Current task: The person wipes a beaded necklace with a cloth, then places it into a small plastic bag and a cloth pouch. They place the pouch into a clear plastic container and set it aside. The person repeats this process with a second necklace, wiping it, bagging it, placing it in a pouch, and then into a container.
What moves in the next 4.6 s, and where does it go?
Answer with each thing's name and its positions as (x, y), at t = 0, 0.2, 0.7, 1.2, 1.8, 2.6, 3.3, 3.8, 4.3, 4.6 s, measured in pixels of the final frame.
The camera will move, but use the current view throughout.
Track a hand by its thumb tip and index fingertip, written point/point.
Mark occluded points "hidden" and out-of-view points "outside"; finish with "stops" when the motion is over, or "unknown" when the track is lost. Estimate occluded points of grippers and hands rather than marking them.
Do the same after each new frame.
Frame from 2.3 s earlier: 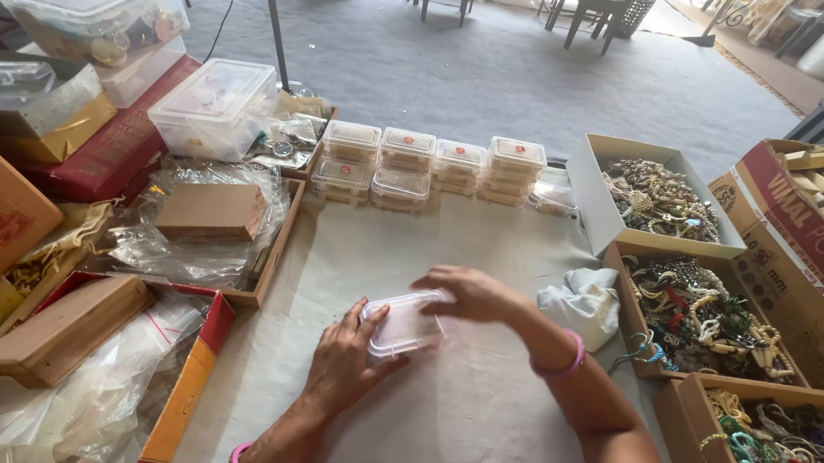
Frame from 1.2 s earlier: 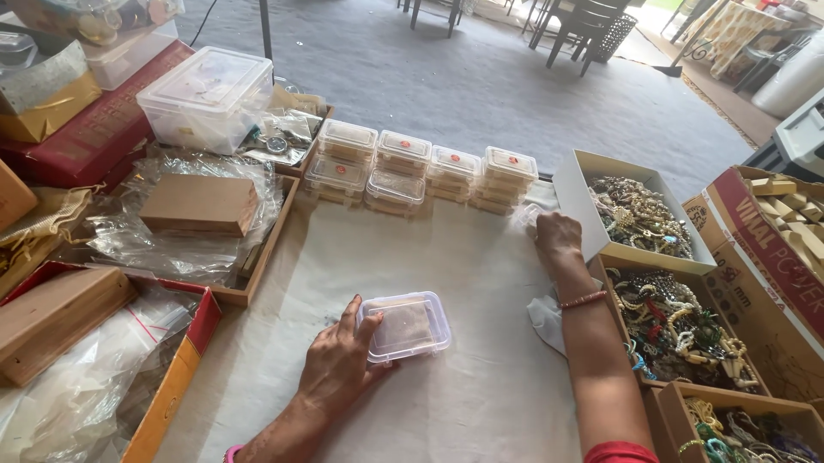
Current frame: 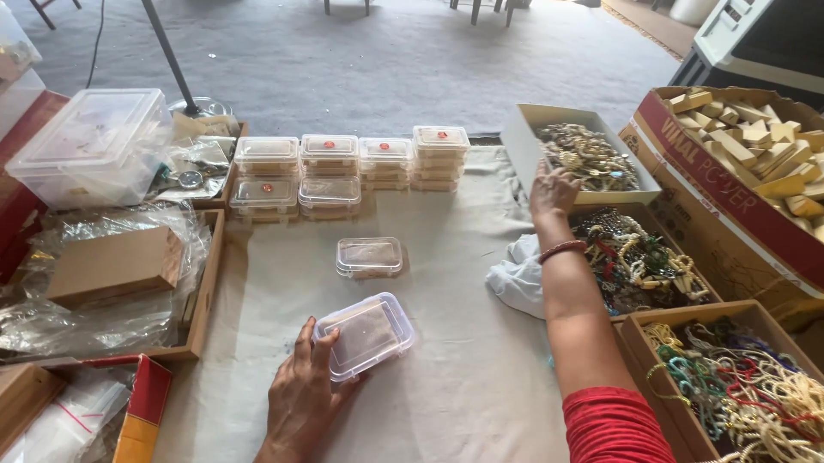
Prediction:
clear plastic container with lilac-tinted lid: (364, 334) (362, 333) (361, 334) (364, 332) (483, 202) (487, 171) stops
small clear plastic container with tan contents: (369, 256) (369, 256) (369, 256) (369, 256) (369, 256) (369, 256) (382, 236) (380, 197) (377, 188) (376, 190)
left hand: (363, 377)/(332, 327) (361, 375)/(329, 325) (358, 378)/(327, 328) (363, 371)/(327, 326) (386, 352)/(365, 330) (421, 338)/(403, 315) stops
right hand: (548, 176)/(544, 158) (560, 171)/(563, 168) (547, 183)/(540, 166) (444, 214)/(452, 193) (475, 213)/(475, 206) (479, 188)/(476, 171) (405, 252)/(394, 223) (395, 207)/(388, 191) (365, 213)/(363, 198) (361, 209)/(363, 200)

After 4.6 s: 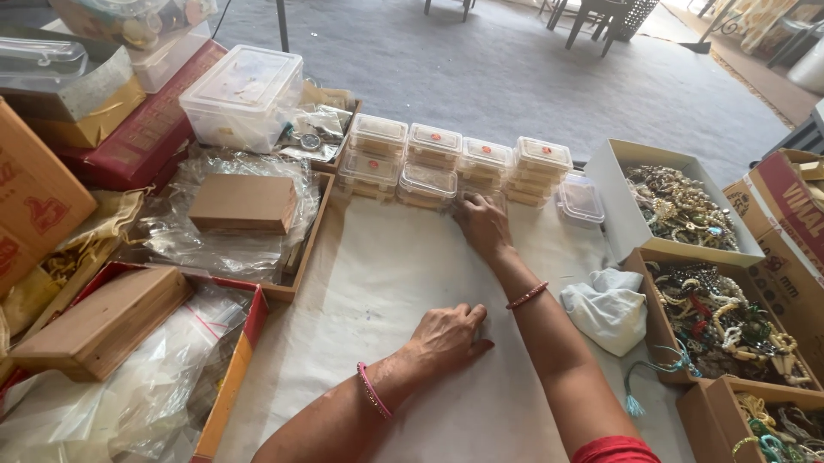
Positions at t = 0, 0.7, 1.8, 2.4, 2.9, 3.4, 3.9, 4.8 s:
small clear plastic container with tan contents: (478, 197) (477, 202) (477, 201) (500, 221) stops
black and gold twisted bead necklace: hidden hidden hidden hidden hidden hidden (715, 328) (554, 347)
left hand: (491, 346)/(475, 317) (494, 346)/(478, 318) (493, 345)/(478, 317) (487, 346)/(476, 321) (495, 366)/(488, 334) (497, 374)/(486, 347) (497, 371)/(486, 346) (407, 295)/(420, 291)
right hand: (453, 212)/(457, 203) (449, 204)/(457, 177) (432, 209)/(442, 184) (596, 291)/(631, 289) outside (730, 321)/(753, 319) (717, 288)/(708, 285) (707, 231)/(719, 218)

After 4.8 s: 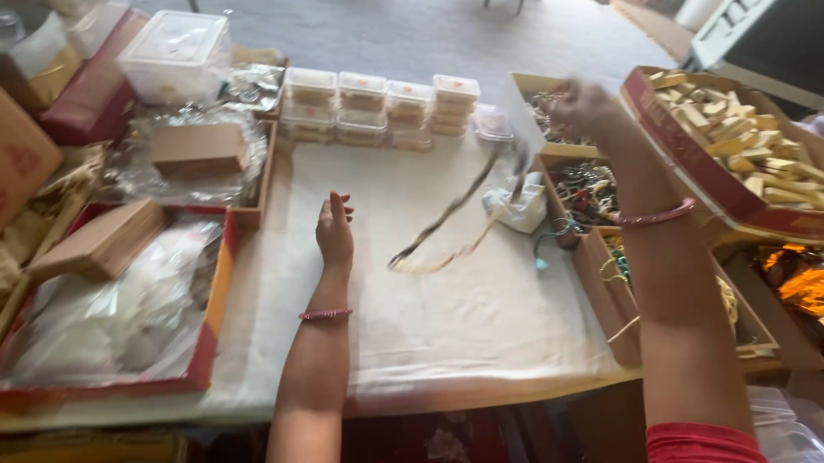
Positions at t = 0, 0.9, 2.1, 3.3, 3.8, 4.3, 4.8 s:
white wiping cloth: (516, 203) (394, 212) (389, 223) (468, 194) (415, 195) (383, 216) (467, 207)
black and gold twisted bead necklace: (457, 219) (382, 280) (397, 276) (405, 228) (389, 228) (447, 232) (402, 224)
left hand: (336, 193)/(350, 198) (357, 233)/(348, 222) (361, 228)/(364, 226) (341, 225)/(344, 216) (351, 232)/(358, 228) (374, 238)/(379, 225) (327, 223)/(317, 224)
right hand: (540, 105)/(552, 97) (415, 202)/(414, 197) (389, 236)/(368, 226) (470, 214)/(466, 202) (421, 213)/(420, 198) (409, 234)/(393, 210) (484, 208)/(480, 209)

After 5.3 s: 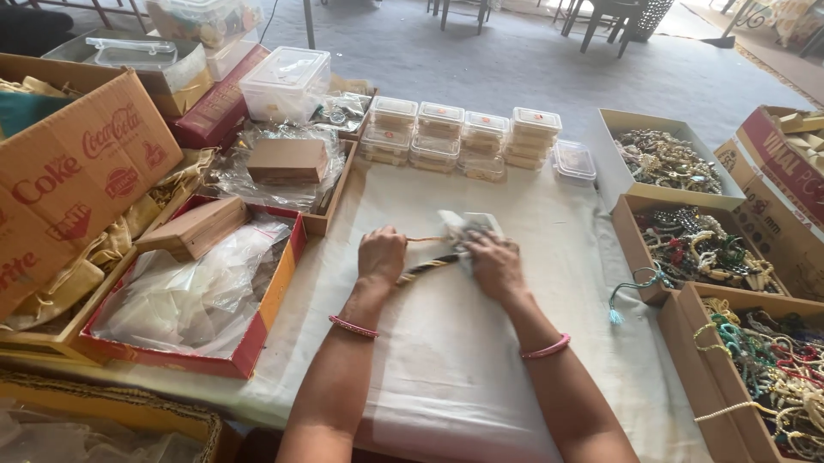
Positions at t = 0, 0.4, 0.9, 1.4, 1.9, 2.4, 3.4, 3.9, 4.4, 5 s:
white wiping cloth: (469, 231) (497, 217) (517, 244) (444, 244) (532, 231) (503, 229) (501, 230) (481, 231) (454, 237) (453, 218)
black and gold twisted bead necklace: (431, 257) (452, 257) (456, 255) (502, 251) (473, 263) (458, 264) (456, 270) (442, 273) (438, 280) (422, 268)
left hand: (402, 244)/(401, 250) (403, 247)/(401, 245) (402, 249)/(385, 240) (430, 267)/(418, 256) (427, 275)/(421, 263) (419, 256)/(420, 258) (403, 259)/(397, 261) (409, 249)/(410, 249) (403, 242)/(405, 242) (408, 247)/(407, 234)
right hand: (473, 252)/(463, 242) (503, 237)/(503, 227) (529, 247)/(528, 247) (458, 266)/(441, 253) (539, 239)/(541, 230) (515, 247)/(509, 241) (507, 250)/(500, 240) (492, 250)/(482, 240) (461, 262)/(455, 249) (466, 253)/(459, 234)

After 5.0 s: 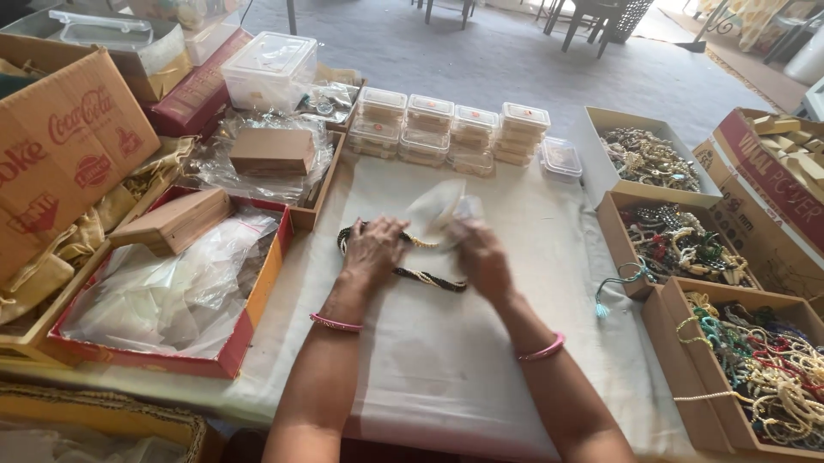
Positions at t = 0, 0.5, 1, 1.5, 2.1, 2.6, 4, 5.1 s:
white wiping cloth: (444, 211) (490, 227) (449, 260) (436, 233) (524, 222) (475, 241) (583, 251) (583, 251)
black and gold twisted bead necklace: (412, 261) (431, 280) (411, 272) (460, 259) (444, 249) (421, 244) (436, 247) (420, 252)
left hand: (398, 240)/(396, 226) (368, 232)/(363, 222) (348, 224)/(342, 230) (402, 245)/(406, 240) (387, 238)/(382, 238) (375, 238)/(365, 236) (401, 213)/(416, 200) (436, 229)/(420, 213)
right hand: (457, 246)/(451, 227) (495, 237)/(494, 228) (463, 268)/(458, 268) (439, 257)/(428, 232) (521, 235)/(529, 236) (491, 248)/(488, 245) (426, 265)/(439, 259) (424, 265)/(432, 252)

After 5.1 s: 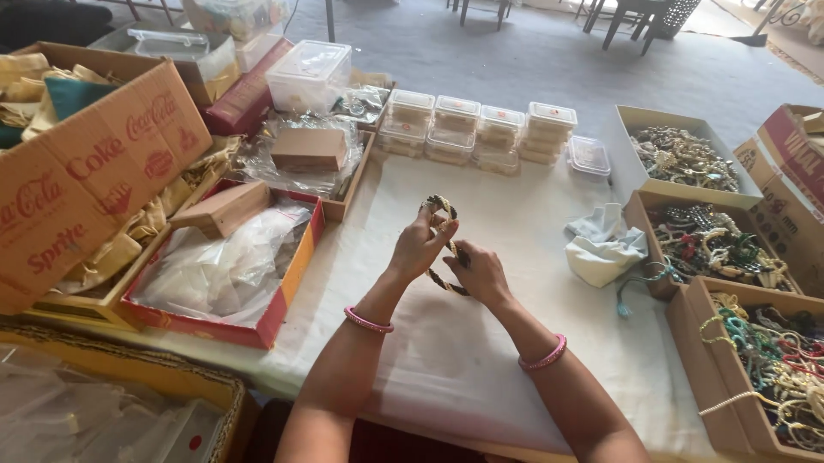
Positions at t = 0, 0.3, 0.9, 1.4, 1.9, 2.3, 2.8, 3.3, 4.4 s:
black and gold twisted bead necklace: (443, 244) (449, 246) (473, 259) (469, 248) (466, 238) (468, 259) (458, 266) (455, 277) (452, 257)
left hand: (458, 222)/(443, 207) (464, 257)/(439, 223) (467, 246)/(472, 249) (477, 248)/(468, 241) (459, 228)/(456, 228) (435, 204)/(432, 222) (463, 231)/(458, 239) (446, 215)/(436, 210) (456, 261)/(439, 247)
right hand: (446, 257)/(455, 245) (463, 262)/(458, 236) (497, 250)/(467, 218) (470, 247)/(472, 229) (489, 237)/(486, 225) (506, 232)/(522, 218) (504, 226)/(491, 208) (459, 277)/(456, 262) (459, 253)/(465, 241)

